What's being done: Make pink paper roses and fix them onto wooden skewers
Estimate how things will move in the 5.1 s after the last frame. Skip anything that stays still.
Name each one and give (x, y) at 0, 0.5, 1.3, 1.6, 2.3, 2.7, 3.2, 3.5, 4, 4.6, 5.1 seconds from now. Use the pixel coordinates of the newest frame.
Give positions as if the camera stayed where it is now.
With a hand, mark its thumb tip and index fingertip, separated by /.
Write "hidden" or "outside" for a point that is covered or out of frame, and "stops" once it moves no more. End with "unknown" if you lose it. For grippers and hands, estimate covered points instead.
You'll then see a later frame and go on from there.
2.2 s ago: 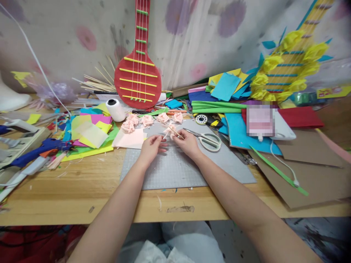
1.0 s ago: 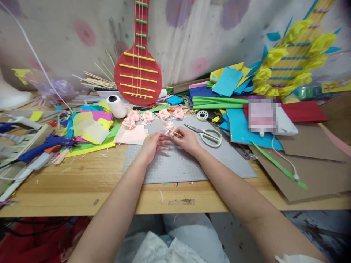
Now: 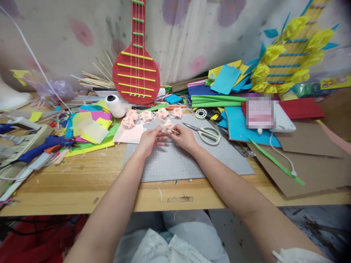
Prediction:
pink paper rose: (168, 126) (164, 118) (165, 123) stops
wooden skewer: (172, 130) (169, 122) (169, 128) (168, 130) (169, 129) (169, 129) (169, 129) (169, 130) (168, 131) (164, 133) (161, 134)
left hand: (162, 127)/(164, 131) (160, 117)/(162, 122) (162, 125)/(162, 130) (163, 129)/(162, 132) (164, 131)/(160, 132) (162, 126)/(158, 129) (164, 129)/(159, 129) (159, 125)/(157, 128) (164, 132)/(159, 128) (164, 128)/(157, 127) (162, 129)/(159, 123)
right hand: (170, 133)/(171, 135) (169, 124)/(169, 124) (167, 129)/(166, 129) (167, 132)/(167, 132) (169, 130)/(168, 130) (168, 130)/(169, 131) (168, 131)/(168, 132) (168, 131)/(169, 132) (167, 132)/(168, 133) (167, 135)/(167, 135) (167, 136)/(166, 136)

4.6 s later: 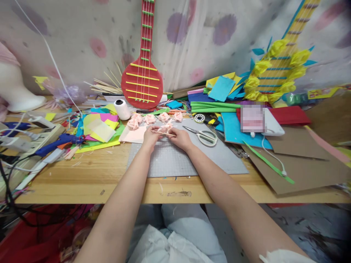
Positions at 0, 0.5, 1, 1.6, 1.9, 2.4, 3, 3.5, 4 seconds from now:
pink paper rose: (167, 128) (166, 128) (163, 129) (161, 127) (161, 127) (160, 127) (157, 127) (155, 124) (155, 124)
left hand: (165, 129)/(159, 129) (164, 130)/(161, 125) (163, 132)/(160, 126) (159, 133)/(155, 124) (161, 133)/(153, 123) (160, 131)/(150, 123) (155, 130)/(146, 123) (154, 128)/(147, 125) (154, 128)/(146, 129)

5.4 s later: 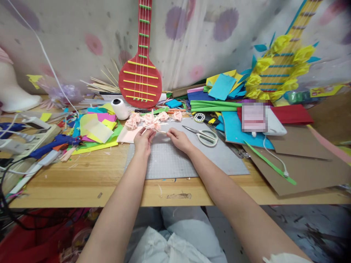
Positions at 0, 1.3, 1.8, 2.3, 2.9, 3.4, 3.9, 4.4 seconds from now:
left hand: (152, 129)/(147, 127) (153, 130)/(145, 128) (150, 129)/(140, 132) (151, 129)/(141, 132) (153, 128)/(143, 133) (148, 128)/(140, 130) (147, 130)/(138, 130) (149, 129)/(146, 131)
right hand: (167, 134)/(167, 137) (165, 135)/(165, 141) (163, 137)/(163, 137) (163, 136)/(164, 139) (163, 136)/(164, 139) (163, 136)/(164, 139) (161, 138)/(162, 142) (164, 137)/(164, 140)

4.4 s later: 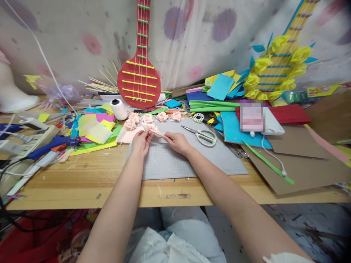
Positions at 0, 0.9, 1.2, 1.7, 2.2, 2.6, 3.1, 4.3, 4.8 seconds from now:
pink paper rose: (151, 129) (150, 128) (150, 129) (151, 128) (151, 129) (145, 127) (146, 127) (168, 128) (169, 129)
wooden skewer: (157, 134) (157, 136) (157, 135) (158, 134) (158, 137) (156, 136) (174, 126) (171, 127) (165, 129)
left hand: (148, 129)/(145, 131) (153, 131)/(146, 129) (153, 133)/(145, 129) (154, 129)/(145, 129) (150, 131)/(141, 129) (143, 129)/(135, 130) (146, 130)/(142, 129) (160, 137)/(162, 131) (160, 129)/(160, 133)
right hand: (163, 137)/(163, 140) (161, 138)/(163, 140) (160, 138)/(162, 141) (162, 137)/(163, 139) (161, 141)/(163, 142) (162, 140)/(163, 141) (172, 130)/(173, 128) (171, 134)/(173, 136) (170, 137)/(170, 139)

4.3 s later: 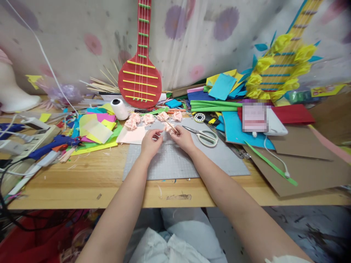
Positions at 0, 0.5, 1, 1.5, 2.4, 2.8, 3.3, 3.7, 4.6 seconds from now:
pink paper rose: (169, 128) (170, 129) (166, 130) (166, 128) (158, 125) (157, 125) (158, 125) (156, 126) (153, 125)
wooden skewer: (172, 127) (166, 129) (158, 134) (163, 133) (160, 133) (160, 132) (162, 132) (162, 132) (158, 134)
left hand: (161, 137)/(163, 132) (161, 129)/(161, 133) (160, 131)/(159, 133) (161, 132)/(159, 132) (155, 130)/(154, 129) (157, 135)/(156, 129) (157, 131)/(154, 124) (156, 129)/(149, 127) (151, 129)/(145, 128)
right hand: (172, 134)/(174, 136) (171, 138)/(171, 139) (168, 141)/(168, 142) (170, 137)/(169, 138) (165, 135)/(167, 139) (166, 134)/(168, 138) (169, 134)/(172, 140) (167, 135)/(169, 144) (164, 137)/(165, 140)

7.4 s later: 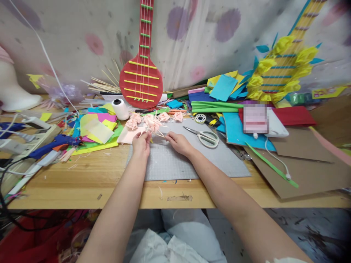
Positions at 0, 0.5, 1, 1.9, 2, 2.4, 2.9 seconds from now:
pink paper rose: (154, 127) (156, 128) (162, 127) (155, 125) stops
wooden skewer: (159, 135) (160, 135) (171, 139) (164, 133) stops
left hand: (148, 133)/(140, 132) (151, 131)/(144, 130) (156, 133)/(149, 131) (152, 128)/(147, 128) (151, 128)/(150, 128) (153, 129)/(147, 128) (153, 130)/(143, 130)
right hand: (166, 138)/(166, 142) (166, 137)/(168, 142) (174, 128)/(168, 125) (165, 138)/(170, 138) (165, 137)/(170, 139) (166, 135)/(168, 142) (165, 138)/(166, 140)

